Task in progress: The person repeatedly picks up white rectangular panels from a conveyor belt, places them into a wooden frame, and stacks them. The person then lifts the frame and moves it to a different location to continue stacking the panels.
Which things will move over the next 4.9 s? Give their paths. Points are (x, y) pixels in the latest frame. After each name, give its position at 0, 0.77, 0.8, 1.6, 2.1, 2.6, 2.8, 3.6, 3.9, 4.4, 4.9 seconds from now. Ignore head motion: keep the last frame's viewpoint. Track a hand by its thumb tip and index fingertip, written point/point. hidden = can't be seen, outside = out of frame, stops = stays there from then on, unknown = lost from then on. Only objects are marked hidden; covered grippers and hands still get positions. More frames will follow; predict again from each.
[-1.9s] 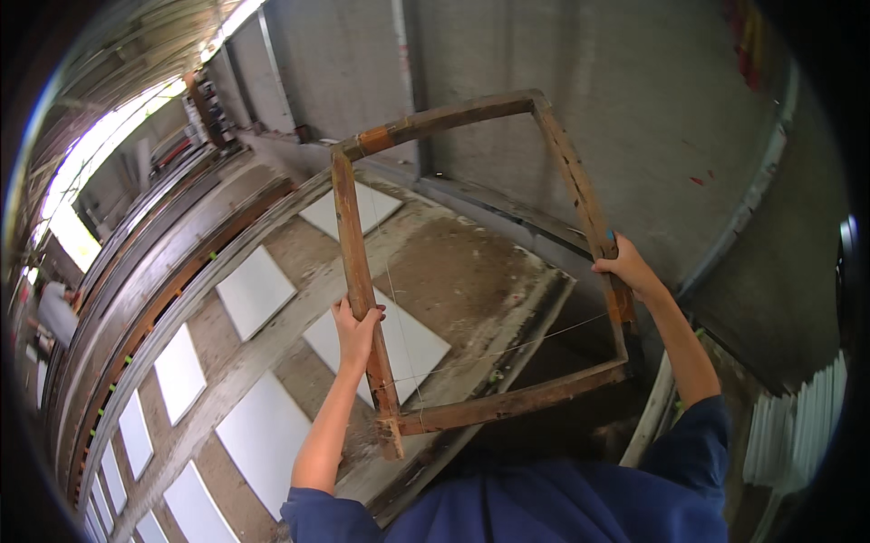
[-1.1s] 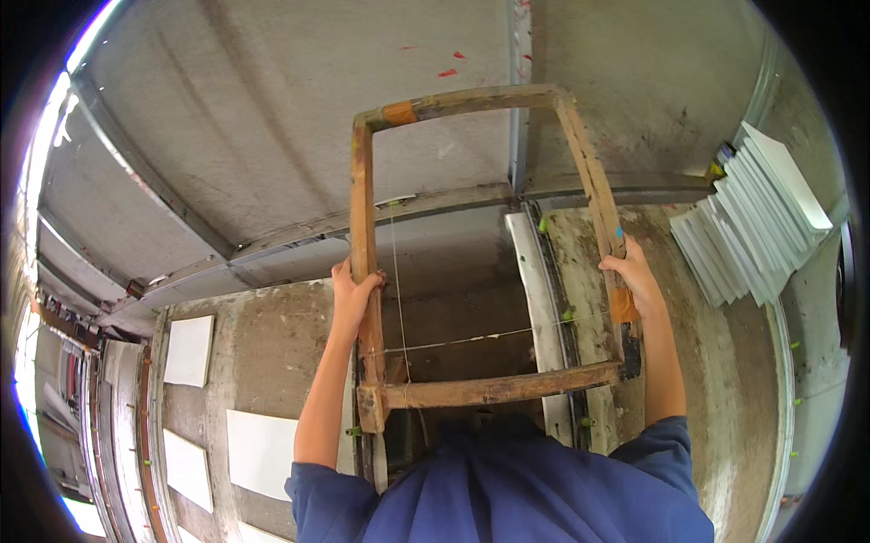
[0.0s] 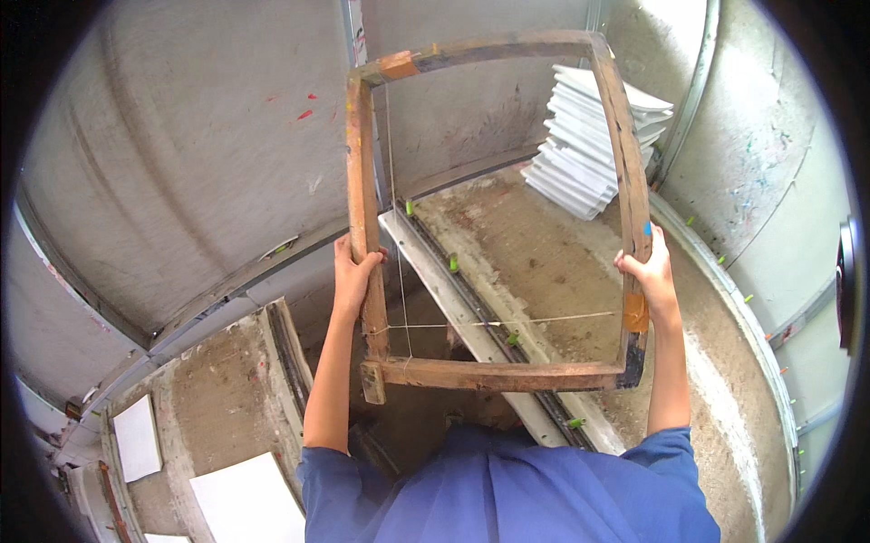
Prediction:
rectangular wooden frame with orange tape: (499, 214) (680, 279) (683, 285) (640, 345) (625, 353) (646, 339) stops
smaller bunch of white panels: (605, 109) (605, 109) (605, 109) (605, 109) (605, 109) (605, 109) (605, 109) (617, 120) (616, 117) (618, 113) (626, 115)
left hand: (377, 254)/(367, 236) (610, 230)/(607, 200) (617, 233)/(614, 202) (597, 287)/(593, 282) (576, 269)/(577, 259) (508, 178)/(503, 186) (520, 176)/(517, 184) (535, 185)/(526, 202) (543, 186)/(529, 197) (542, 178)/(531, 193) (559, 194)/(549, 209)
right hand: (625, 256)/(636, 220) (736, 380)/(744, 366) (735, 386)/(743, 373) (680, 413)/(686, 408) (686, 404)/(706, 397) (605, 223)/(611, 235) (592, 217)/(599, 238) (592, 217)/(597, 237) (602, 216)/(607, 235) (596, 208)/(609, 225) (620, 211)/(631, 223)

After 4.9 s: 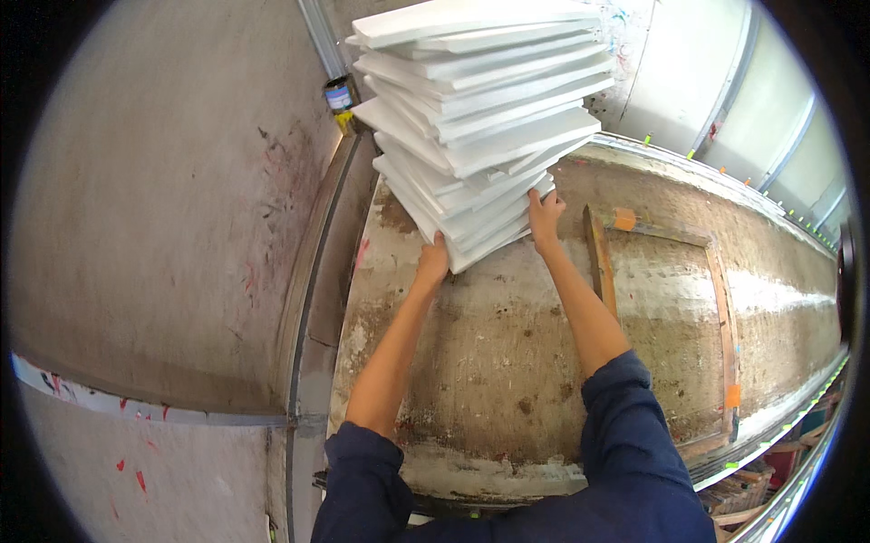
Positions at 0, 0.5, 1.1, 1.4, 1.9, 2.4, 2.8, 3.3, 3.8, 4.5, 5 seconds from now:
large stack of white panels: (469, 183) (478, 188) (466, 169) (468, 168) (472, 167) (488, 169) stops
smaller bunch of white panels: (478, 61) (506, 72) (479, 51) (488, 54) (492, 50) (501, 41) (506, 27) (480, 48) (488, 67) (485, 52) (493, 63)
left hand: (435, 232)/(433, 250) (462, 241)/(437, 243) (486, 234)/(454, 224) (490, 232)/(459, 227) (494, 230)/(451, 212) (476, 44)/(419, 75) (485, 42)/(429, 80) (443, 86)/(451, 92) (449, 84)/(446, 106) (464, 87)/(467, 105) (482, 81)/(483, 96)
right hand: (526, 189)/(544, 188) (521, 211)/(548, 205) (520, 204)/(540, 188) (523, 203)/(540, 189) (545, 192)/(552, 188) (595, 26)/(603, 65) (568, 70)/(601, 83) (540, 132)/(597, 111) (612, 98)/(560, 112) (598, 118)/(577, 112) (630, 131)/(598, 116)

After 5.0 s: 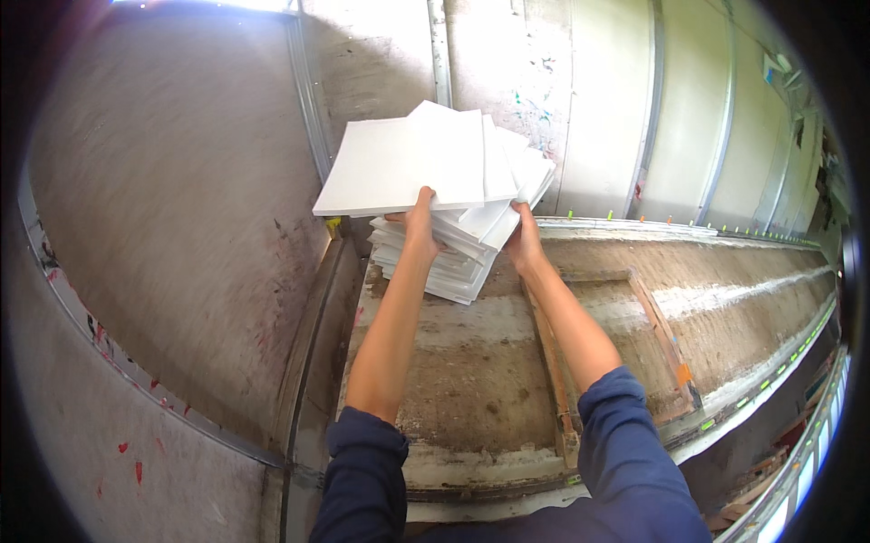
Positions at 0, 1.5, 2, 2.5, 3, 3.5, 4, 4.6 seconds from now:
rectangular wooden frame with orange tape: (612, 357) (612, 357) (612, 357) (612, 357) (599, 354) (561, 392) (484, 411) (435, 422)
smaller bunch of white panels: (438, 176) (687, 262) stops
left hand: (431, 187)/(434, 197) (694, 268)/(666, 266) (704, 278)/(671, 276) (576, 340)/(549, 324) (539, 379)/(517, 366) (473, 432)/(445, 412) (383, 444)/(356, 419) (349, 430)/(333, 406)
right hand: (515, 200)/(503, 198) (716, 283)/(710, 287) (713, 286)/(723, 282) (652, 333)/(655, 307) (660, 337)/(660, 306) (636, 363)/(625, 332) (577, 371)/(561, 342) (547, 400)/(532, 374)

